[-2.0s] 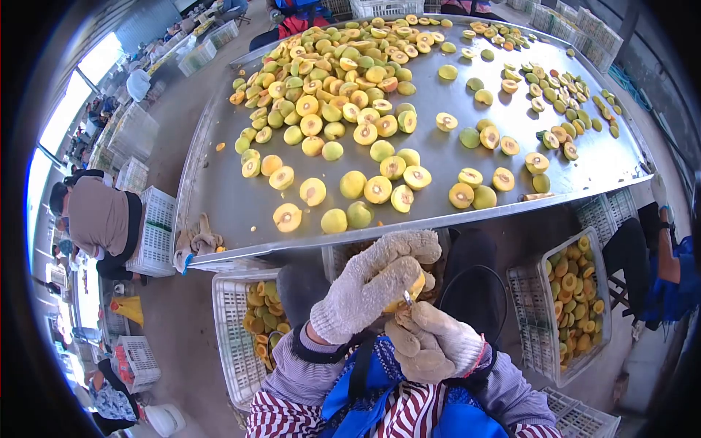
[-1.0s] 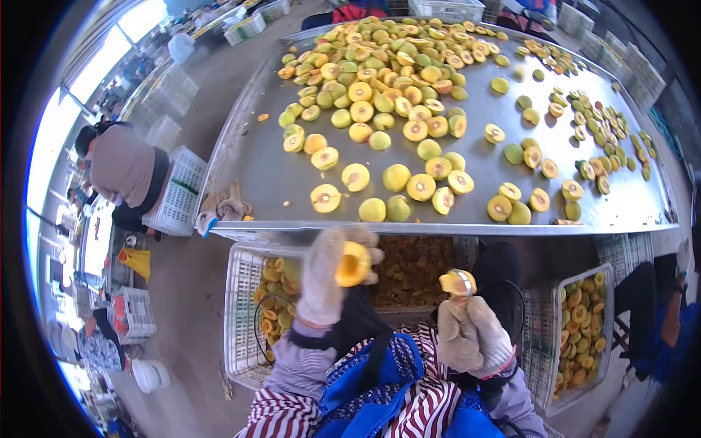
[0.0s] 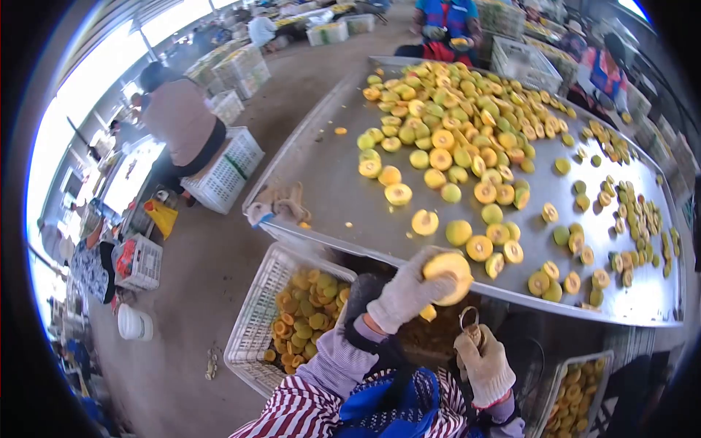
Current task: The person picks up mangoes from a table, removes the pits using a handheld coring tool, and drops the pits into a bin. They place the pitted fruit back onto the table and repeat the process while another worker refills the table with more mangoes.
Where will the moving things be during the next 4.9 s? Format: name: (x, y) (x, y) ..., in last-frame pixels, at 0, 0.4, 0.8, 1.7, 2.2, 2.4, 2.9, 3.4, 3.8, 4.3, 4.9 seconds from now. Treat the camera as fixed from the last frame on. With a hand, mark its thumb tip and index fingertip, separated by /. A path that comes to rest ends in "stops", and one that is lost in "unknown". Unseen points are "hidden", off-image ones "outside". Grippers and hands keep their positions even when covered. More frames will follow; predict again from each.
metal loop coring tool with wooden handle: (471, 326) (470, 331) (482, 341) (493, 346) (502, 341) (503, 340) (486, 351) (510, 344) (488, 343) (494, 350) (496, 345)
yellow fruit half: (447, 278) (470, 308) (493, 317) (509, 316) (506, 323) (495, 319) (485, 333) (498, 330) (499, 324) (513, 327) (514, 327)
left hand: (454, 291)/(457, 259) (454, 290)/(472, 272) (485, 322)/(492, 290) (505, 322)/(515, 295) (505, 317)/(518, 292) (487, 300)/(502, 286) (489, 306)/(502, 304) (507, 326)/(511, 300) (490, 310)/(493, 283) (495, 340)/(505, 307) (507, 312)/(519, 291)
right hand: (458, 343)/(461, 344) (456, 347)/(466, 343) (469, 351)/(460, 362) (480, 352)/(468, 364) (491, 352)/(481, 362) (492, 352)/(483, 357) (470, 363)/(477, 355) (486, 357)/(486, 352) (470, 357)/(476, 354) (478, 360)/(468, 363) (480, 355)/(472, 353)

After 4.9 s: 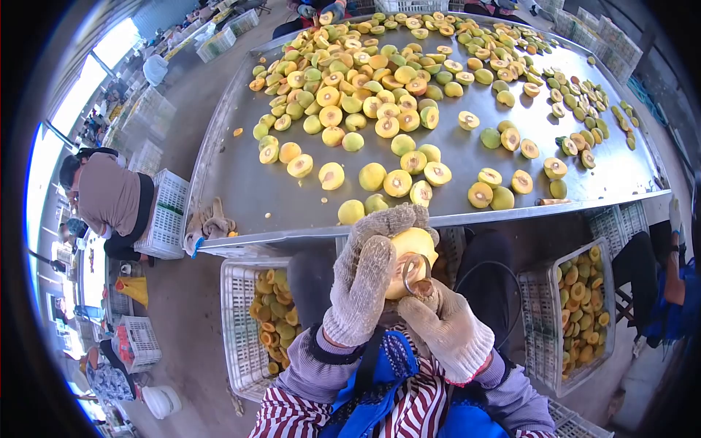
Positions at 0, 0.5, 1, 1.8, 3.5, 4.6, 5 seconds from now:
metal loop coring tool with wooden handle: (421, 285) (437, 298) (422, 282) (425, 317) hidden (403, 307) (420, 329)
yellow fruit half: (411, 261) (412, 261) (414, 261) (441, 299) hidden hidden hidden
yellow-green fruit half: (352, 212) (352, 212) (352, 212) (352, 212) (357, 242) (383, 280) (335, 264)
left hand: (383, 246)/(407, 214) (429, 274)/(428, 229) (387, 249)/(409, 215) (429, 307)/(459, 269) (382, 229)/(377, 218) (381, 262)/(407, 252) (434, 289)/(443, 288)
right hand: (401, 304)/(398, 302) (407, 312)/(405, 329) (401, 301)/(396, 303) (436, 318)/(434, 353) (355, 300)/(361, 297) (380, 326)/(388, 323) (402, 345)/(404, 351)

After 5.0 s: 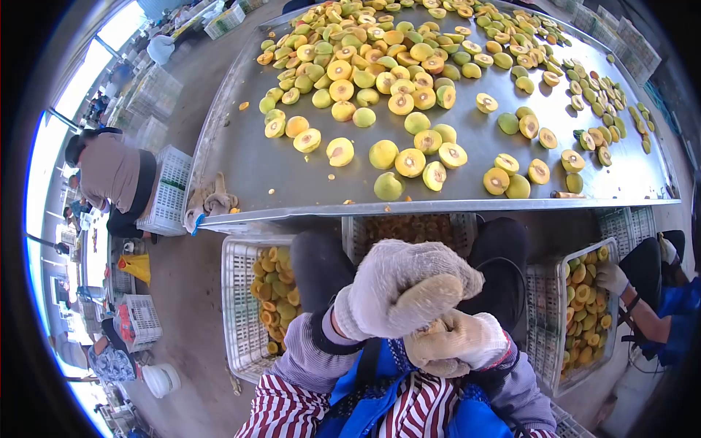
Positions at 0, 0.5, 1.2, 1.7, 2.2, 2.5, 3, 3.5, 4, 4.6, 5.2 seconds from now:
metal loop coring tool with wooden handle: (432, 325) (444, 280) (416, 284) (407, 254) (419, 233) (419, 218) (381, 241) (380, 273) (404, 309) (454, 282) (429, 265)
yellow-green fruit half: (344, 253) (292, 236) (394, 242) hidden hidden hidden hidden hidden hidden hidden hidden
orange-yellow fruit half: (297, 127) (297, 127) (297, 127) (297, 127) (342, 133) (358, 128) (359, 215) (367, 244) (344, 239) (326, 235) hidden
yellow fruit half: (340, 152) (340, 152) (340, 152) (340, 152) (345, 156) (362, 183) (362, 183) (362, 183) (362, 183) (362, 183) (390, 178)
yellow fruit half: (307, 140) (307, 140) (307, 140) (307, 140) (326, 162) stops
fruit pit with yellow flesh: hidden hidden hidden hidden hidden hidden hidden hidden hidden (448, 266) (421, 253)
left hand: (455, 286)/(461, 283) (269, 201)/(311, 202) (360, 203)/(393, 204) (292, 176)/(282, 159) (345, 141)/(340, 119) (355, 130)/(360, 118) (328, 188)/(363, 179) (337, 240)/(354, 208) (416, 275)/(425, 247) (312, 207)/(323, 203) (404, 171)/(395, 152)
right hand: (410, 342)/(411, 348) (428, 306)/(430, 316) (395, 298)/(409, 275) (398, 274)/(407, 252) (404, 249)/(413, 233) (397, 235)/(405, 221) (359, 261)/(380, 248) (354, 295)/(367, 287) (380, 322)/(384, 335) (433, 312)/(430, 319) (416, 278)/(428, 272)

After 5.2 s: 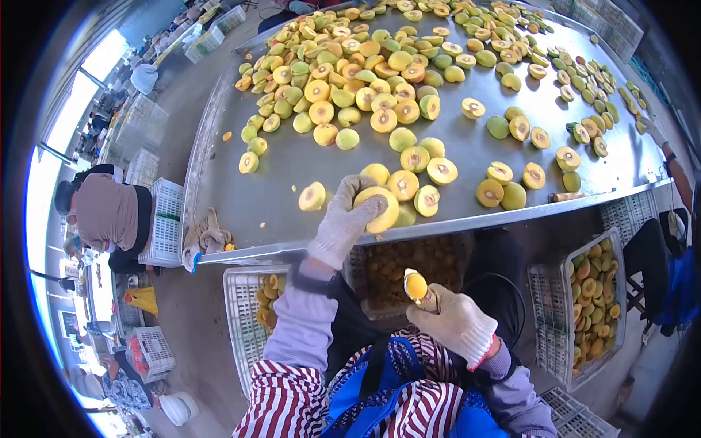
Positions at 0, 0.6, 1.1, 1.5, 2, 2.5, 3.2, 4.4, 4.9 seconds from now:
metal loop coring tool with wooden handle: (424, 297) (421, 304) (463, 296) (435, 311) (447, 304) (427, 315) (446, 322) (443, 346) (423, 345)
yellow fruit half: (377, 209) (408, 286) (419, 280) (393, 289) (410, 298) (407, 295) hidden (452, 323) (431, 322)
left hand: (389, 203)/(379, 180) (395, 263)/(411, 248) (412, 284)/(404, 239) (394, 291)/(404, 256) (421, 299)/(418, 271) (372, 280)/(402, 252) (455, 300)/(457, 257) (441, 318)/(469, 288) (418, 329)/(441, 288)
right hand: (412, 312)/(424, 302) (403, 325)/(419, 311) (424, 322)/(427, 319) (413, 331)/(426, 320) (424, 322)/(438, 292) (404, 332)/(424, 318) (416, 340)/(415, 336) (440, 374)/(429, 376) (425, 370)/(417, 374)

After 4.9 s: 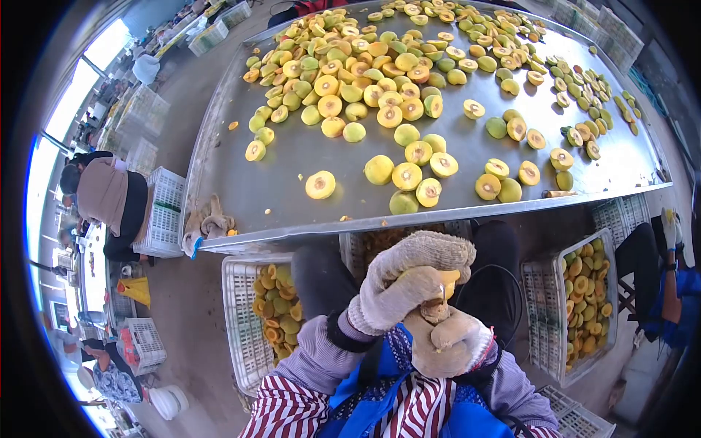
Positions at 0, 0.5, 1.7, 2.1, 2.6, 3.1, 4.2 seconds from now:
metal loop coring tool with wooden handle: (436, 308) (448, 280) (418, 273) (428, 283) (466, 252) (424, 287) (464, 316)
yellow fruit half: (444, 285) (299, 250) hidden hidden hidden hidden hidden
yellow fruit half: (320, 185) (320, 185) (401, 247) (419, 255) (417, 281) (399, 256) (449, 294)
left hand: (435, 284)/(452, 253) (286, 226)/(305, 218) (377, 234)/(402, 208) (405, 251)/(417, 221) (434, 287)/(426, 246) (361, 242)/(391, 222) (482, 279)/(486, 251)
right hand: (439, 332)/(431, 338) (435, 313)/(440, 316) (397, 294)/(416, 282) (401, 302)/(411, 291) (442, 271)/(452, 263) (403, 307)/(422, 294) (438, 330)/(440, 342)

